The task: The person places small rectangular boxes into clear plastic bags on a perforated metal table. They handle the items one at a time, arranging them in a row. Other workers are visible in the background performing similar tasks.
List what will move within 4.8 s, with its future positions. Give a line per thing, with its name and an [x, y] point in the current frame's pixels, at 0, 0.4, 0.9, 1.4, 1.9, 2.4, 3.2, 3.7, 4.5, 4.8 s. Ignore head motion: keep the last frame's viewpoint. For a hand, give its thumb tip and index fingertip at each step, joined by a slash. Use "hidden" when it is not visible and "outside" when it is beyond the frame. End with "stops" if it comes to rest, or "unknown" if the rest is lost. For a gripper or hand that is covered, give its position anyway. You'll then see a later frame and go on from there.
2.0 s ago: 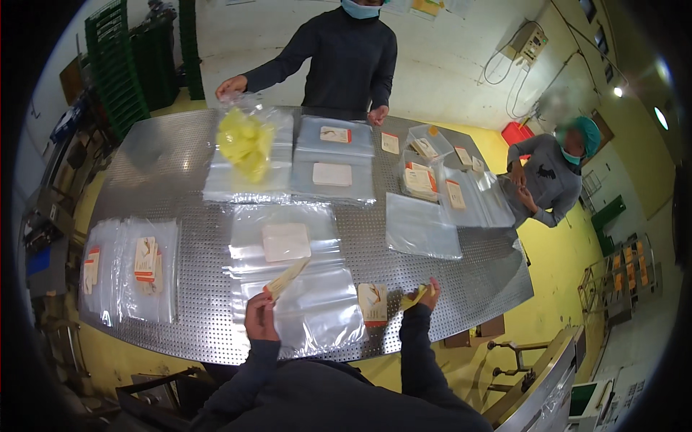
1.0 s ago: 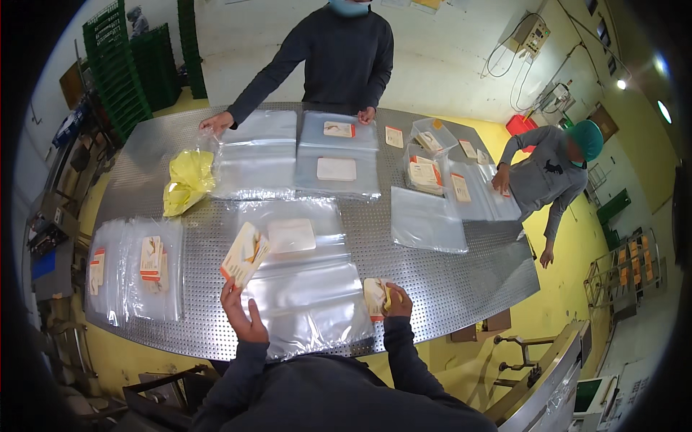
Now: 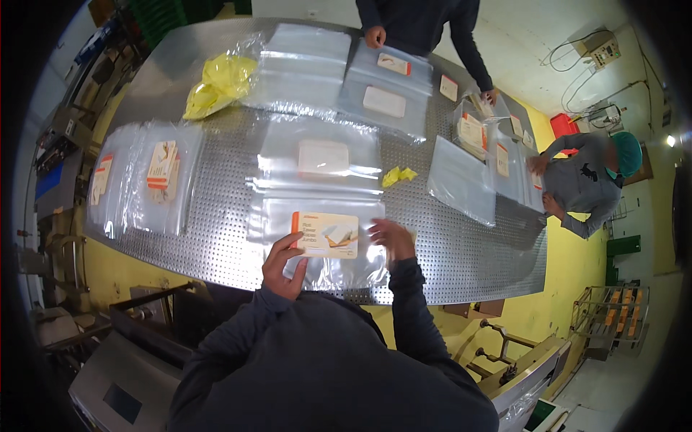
cream and orange label: [325, 234] [346, 239] [330, 244] [329, 243] [324, 244] [324, 244] [325, 240] [324, 239] [321, 174] [301, 153]
clear plastic bag: [324, 251] [324, 251] [324, 251] [324, 251] [324, 251] [324, 251] [322, 246] [321, 244] [322, 184] [309, 155]
left hand: [303, 259]/[301, 250] [291, 253]/[288, 240] [291, 239]/[290, 223] [305, 247]/[301, 222] [310, 254]/[305, 223] [303, 249]/[300, 224] [289, 260]/[289, 244] [283, 260]/[287, 232] [279, 171]/[278, 167] [297, 174]/[288, 154]
right hand: [388, 225]/[379, 223] [369, 245]/[370, 243] [355, 244]/[357, 242] [353, 245]/[355, 242] [342, 253]/[338, 231] [356, 269]/[359, 259] [359, 248]/[363, 249] [359, 245]/[363, 250] [417, 235]/[423, 235] [402, 255]/[415, 256]

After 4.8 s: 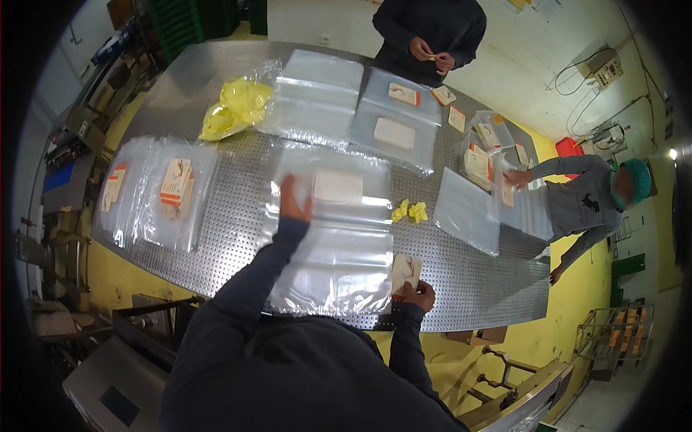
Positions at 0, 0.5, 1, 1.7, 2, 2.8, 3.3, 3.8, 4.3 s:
cream and orange label: [407, 275] [408, 279] [372, 231] [356, 247] [363, 242] [310, 254] [310, 252] [316, 259] [330, 263]
clear plastic bag: [332, 272] [332, 272] [332, 272] [308, 271] [316, 274] stops
left hand: [309, 202]/[301, 182] [315, 223]/[300, 200] [276, 226]/[261, 207] [273, 273]/[261, 258] [279, 279]/[269, 259] [323, 258]/[318, 250] [332, 267]/[324, 256] [336, 269]/[324, 254] [338, 273]/[326, 257]
right hand: [407, 283]/[419, 284] [424, 283]/[425, 284] [384, 236]/[386, 226] [373, 253]/[382, 240] [380, 249]/[380, 237] [345, 271]/[345, 270] [340, 274]/[338, 274] stops

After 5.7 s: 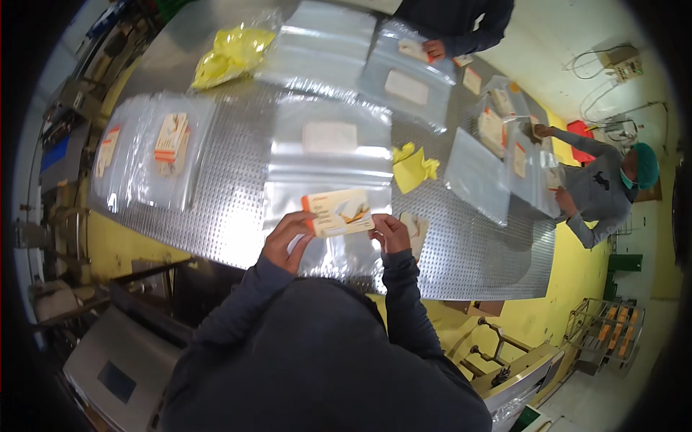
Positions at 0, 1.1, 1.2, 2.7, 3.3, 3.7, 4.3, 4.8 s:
cream and orange label: [338, 213] [332, 229] [333, 229] hidden [334, 136] stops
cream and orange label: [415, 232] [415, 232] [415, 232] [415, 232] [410, 236] [424, 233] [353, 210] [345, 208]
clear plastic bag: [328, 238] [328, 238] [328, 238] [329, 226] [332, 138] stops
left hand: [308, 235]/[311, 231] [306, 238]/[309, 216] [308, 238]/[312, 215] [282, 191]/[281, 189] [324, 188]/[326, 163] [345, 242]/[354, 215] [355, 234]/[352, 222] [354, 236]/[351, 225]
right hand: [378, 219]/[373, 218] [361, 234]/[363, 233] [361, 234]/[363, 233] [404, 217]/[399, 212] [413, 252]/[419, 255] [432, 252]/[431, 252] [371, 235]/[370, 232] [362, 242]/[358, 239]

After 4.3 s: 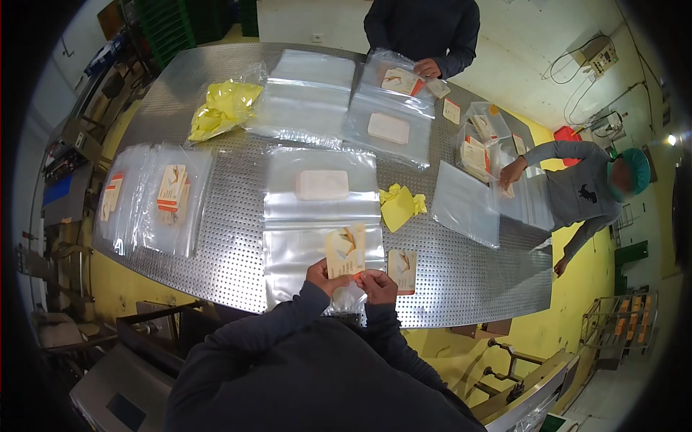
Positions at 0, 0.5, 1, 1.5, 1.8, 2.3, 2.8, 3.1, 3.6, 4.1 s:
cream and orange label: [345, 253] [339, 250] [342, 252] [346, 257] [348, 255] [336, 264] [318, 231] [327, 260] [323, 271] [317, 273]
yellow backing paper: hidden hidden hidden hidden hidden [356, 267] [403, 194] [402, 200] stops
left hand: [349, 274]/[345, 263] [348, 276]/[345, 267] [344, 277]/[342, 268] [343, 277]/[340, 266] [339, 274]/[327, 248] [310, 261]/[310, 258] [294, 251]/[294, 246] [307, 279]/[311, 273] [303, 275]/[300, 251] [308, 280]/[308, 253]
right hand: [365, 274]/[363, 271] [357, 281]/[353, 279] [352, 283]/[351, 282] [344, 280]/[347, 281] [345, 281]/[345, 281] [368, 275]/[366, 274] [394, 222]/[397, 214] [361, 262]/[363, 261] [356, 269]/[359, 266] [354, 272]/[356, 271]

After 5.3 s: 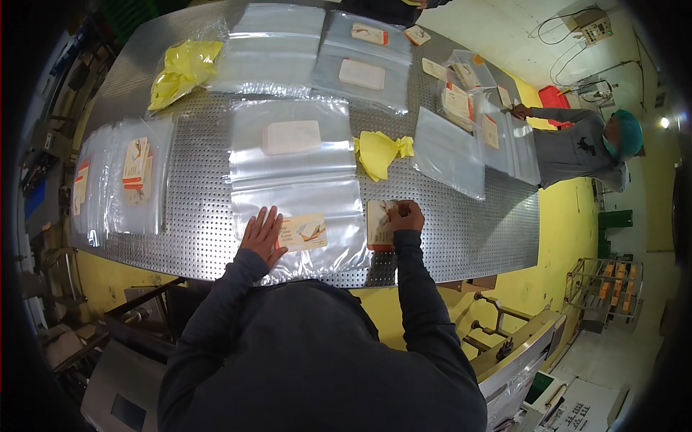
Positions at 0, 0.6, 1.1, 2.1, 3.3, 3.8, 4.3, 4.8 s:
cream and orange label: [382, 224] [362, 238] [306, 199] [297, 206] [293, 200] [306, 208] [243, 193] [292, 237]
left hand: [284, 251]/[278, 218] [344, 248]/[340, 218] [315, 213]/[312, 207] [319, 224]/[317, 217] [308, 219]/[301, 210] [300, 216]/[283, 194] [219, 183]/[213, 183] [269, 238]/[269, 234]
right hand: [391, 211]/[397, 207] [376, 213]/[377, 197] [330, 229]/[330, 226] [328, 230]/[324, 228] [317, 228]/[312, 225] [320, 223]/[318, 221] [402, 204]/[399, 207] [318, 219]/[309, 224]

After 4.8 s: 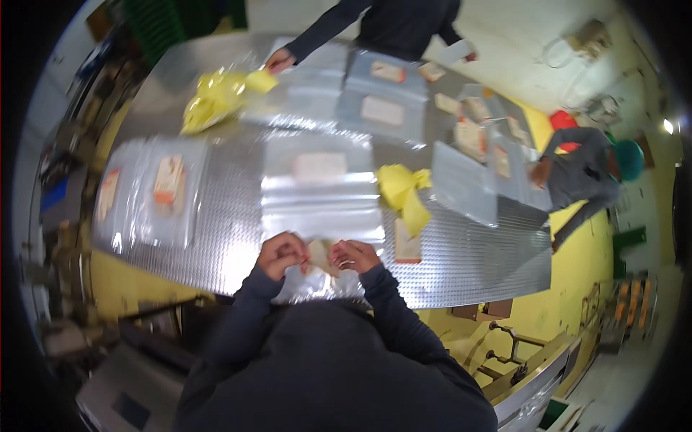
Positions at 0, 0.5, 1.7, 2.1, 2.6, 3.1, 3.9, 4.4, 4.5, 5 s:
cream and orange label: [319, 257] [345, 247] [403, 228] [336, 258] [330, 255] [328, 256] [327, 254] [325, 207] [325, 198] [316, 167]
clear plastic bag: [321, 254] [319, 255] [308, 166] [308, 166] [308, 166] [308, 166] [308, 166] [308, 166] [308, 166] hidden
clear plastic bag: hidden hidden [323, 253] [323, 253] [323, 253] [323, 253] [324, 251] [324, 248] [321, 209] [316, 171]
left hand: [298, 257]/[299, 253] [278, 248]/[281, 238] [253, 148]/[250, 143] [297, 265]/[295, 244] [301, 267]/[299, 244] [306, 271]/[308, 248] [298, 278]/[299, 258] [285, 226]/[283, 222] [277, 192]/[274, 189] [309, 221]/[309, 200]
right hand: [343, 243]/[334, 248] [371, 245]/[370, 247] [423, 244]/[416, 235] [360, 259]/[364, 254] [354, 257]/[358, 254] [356, 251]/[367, 244] [361, 266]/[364, 260] [400, 236]/[397, 235] [412, 241]/[415, 238] [422, 248]/[423, 254]

